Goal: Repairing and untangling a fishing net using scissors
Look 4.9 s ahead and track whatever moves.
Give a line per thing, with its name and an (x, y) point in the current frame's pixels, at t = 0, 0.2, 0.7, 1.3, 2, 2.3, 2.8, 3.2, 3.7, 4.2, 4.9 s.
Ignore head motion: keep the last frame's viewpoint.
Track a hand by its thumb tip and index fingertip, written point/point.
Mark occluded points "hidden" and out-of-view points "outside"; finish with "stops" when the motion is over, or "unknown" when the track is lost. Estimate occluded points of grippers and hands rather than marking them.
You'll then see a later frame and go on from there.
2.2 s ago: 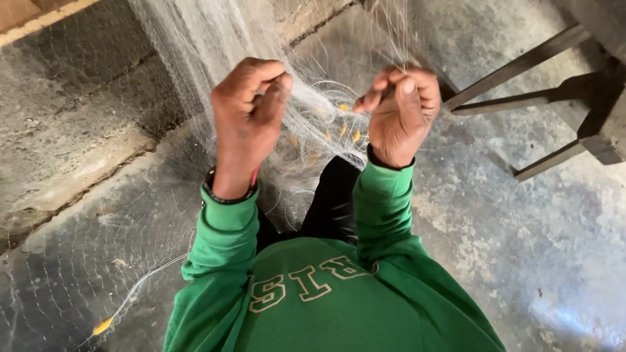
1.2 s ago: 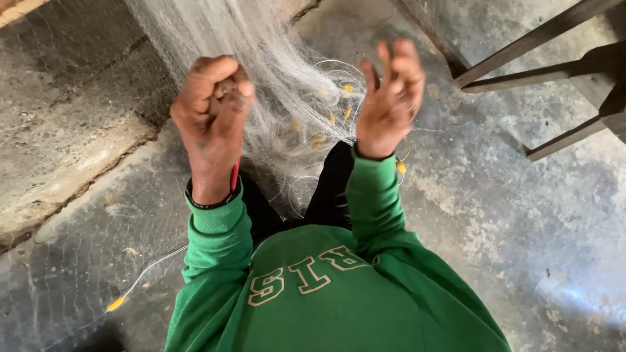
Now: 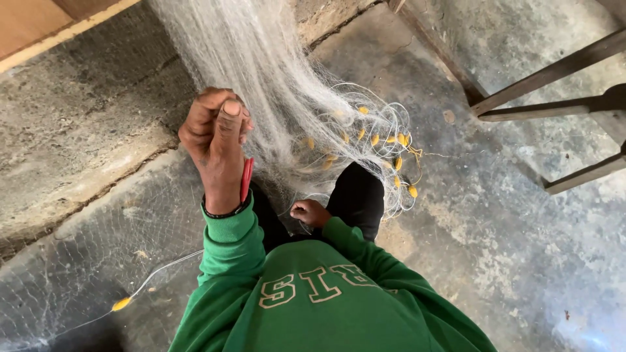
white fishing net with yellow floats: (279, 88) (272, 92) (271, 95) (267, 98) (274, 103) (285, 111) (292, 115) (278, 111) (247, 101) (234, 97) (246, 94)
red-handled scissors: (246, 182) (243, 185) (241, 187) (233, 192) (210, 198) (231, 193) (238, 192) (224, 199) (213, 192) (209, 201) (204, 195)
left hand: (229, 102)/(241, 108) (218, 111)/(227, 107) (197, 120)/(216, 111) (170, 124)/(199, 117) (141, 138)/(157, 132) (171, 133)/(186, 126) (184, 134)/(195, 125) (162, 139)/(173, 129) (194, 107)/(188, 114) (179, 145)/(169, 136) (166, 130)/(155, 126)
right hand: (288, 214)/(290, 213) (288, 215)/(289, 213) (288, 215)/(289, 214) (288, 215)/(289, 213) (290, 214)/(290, 216) (301, 240)/(301, 242) (379, 303)/(327, 305) unknown

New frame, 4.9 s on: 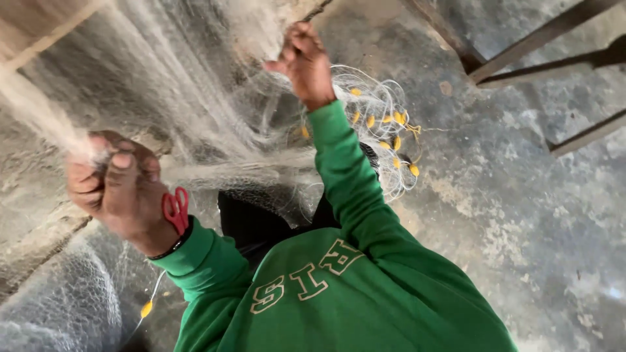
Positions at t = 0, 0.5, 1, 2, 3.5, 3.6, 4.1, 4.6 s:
white fishing net with yellow floats: (210, 98) (232, 99) (222, 102) (140, 103) (73, 148) (73, 149) (51, 118) (73, 122)
red-handled scissors: (177, 212) (193, 210) (209, 203) (177, 212) (165, 233) (173, 239) (147, 216) (165, 210)
left hand: (124, 151)/(111, 147) (143, 149)/(132, 148) (199, 151)/(155, 113) (167, 125)/(89, 105) (130, 202)/(75, 182) (140, 216)/(62, 205) (85, 158)/(80, 185) (128, 158)/(106, 154)
right hand: (290, 35)/(291, 30) (355, 72)/(357, 72) (267, 167)/(255, 164) (176, 184)/(173, 172) (222, 70)/(197, 52) (178, 34)/(172, 10) (173, 110)/(173, 121) (243, 141)/(221, 152)

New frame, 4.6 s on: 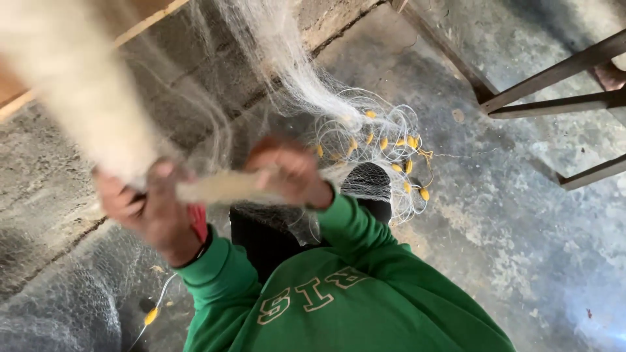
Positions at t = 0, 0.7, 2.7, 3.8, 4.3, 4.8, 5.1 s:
white fishing net with yellow floats: (127, 132) (83, 177) (301, 126) (303, 114) (297, 111) (305, 112) (310, 114)
red-handled scissors: (199, 221) (151, 242) hidden (318, 222) (314, 225) (308, 219) (309, 219)
left hand: (170, 168)/(150, 163) (89, 197)/(66, 205) (276, 236)/(275, 223) (349, 162)/(346, 159) (322, 157)/(319, 143) (322, 158)/(317, 148) (305, 151)/(303, 138)
right hand: (279, 159)/(257, 168) (307, 89)/(311, 77) (468, 129)/(460, 134) (526, 150)/(512, 144) (521, 136)/(511, 133) (522, 138)/(515, 135) (478, 152)/(494, 137)

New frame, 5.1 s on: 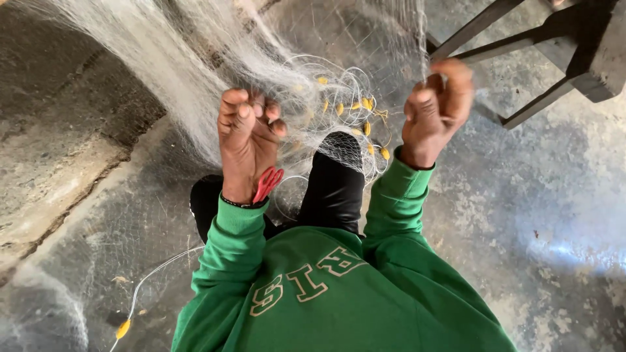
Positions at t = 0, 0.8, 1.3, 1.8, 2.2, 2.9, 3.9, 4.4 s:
white fishing net with yellow floats: (245, 68) (259, 66) (256, 68) (251, 69) (247, 71) (239, 74) (237, 76) (229, 78)
red-handled scissors: (266, 186) (281, 177) (284, 178) (276, 180) (267, 181) (257, 191) (275, 173) (263, 184)
left hand: (249, 112)/(243, 98) (276, 98)/(270, 88) (313, 119)/(291, 90) (277, 102)/(253, 90) (299, 115)/(276, 96) (281, 118)/(264, 105) (287, 114)/(266, 107) (274, 118)/(251, 112)
right hand: (423, 87)/(437, 69) (384, 104)/(386, 109) (385, 102)/(386, 105) (388, 108)/(391, 112) (387, 110)/(392, 113) (371, 104)/(375, 109) (264, 223)/(245, 222) (263, 192)/(250, 194)

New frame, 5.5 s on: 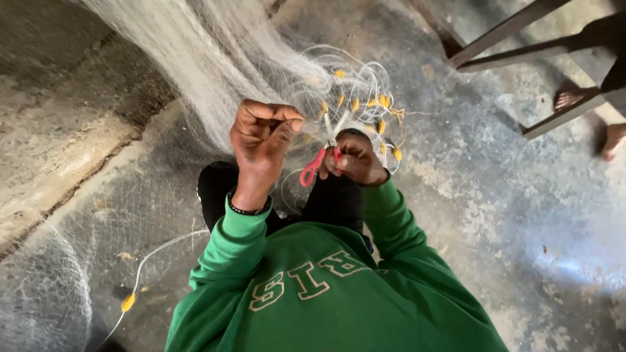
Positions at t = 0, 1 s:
red-handled scissors: (325, 152) (322, 172)
left hand: (298, 123)/(268, 119) (297, 138)/(272, 135)

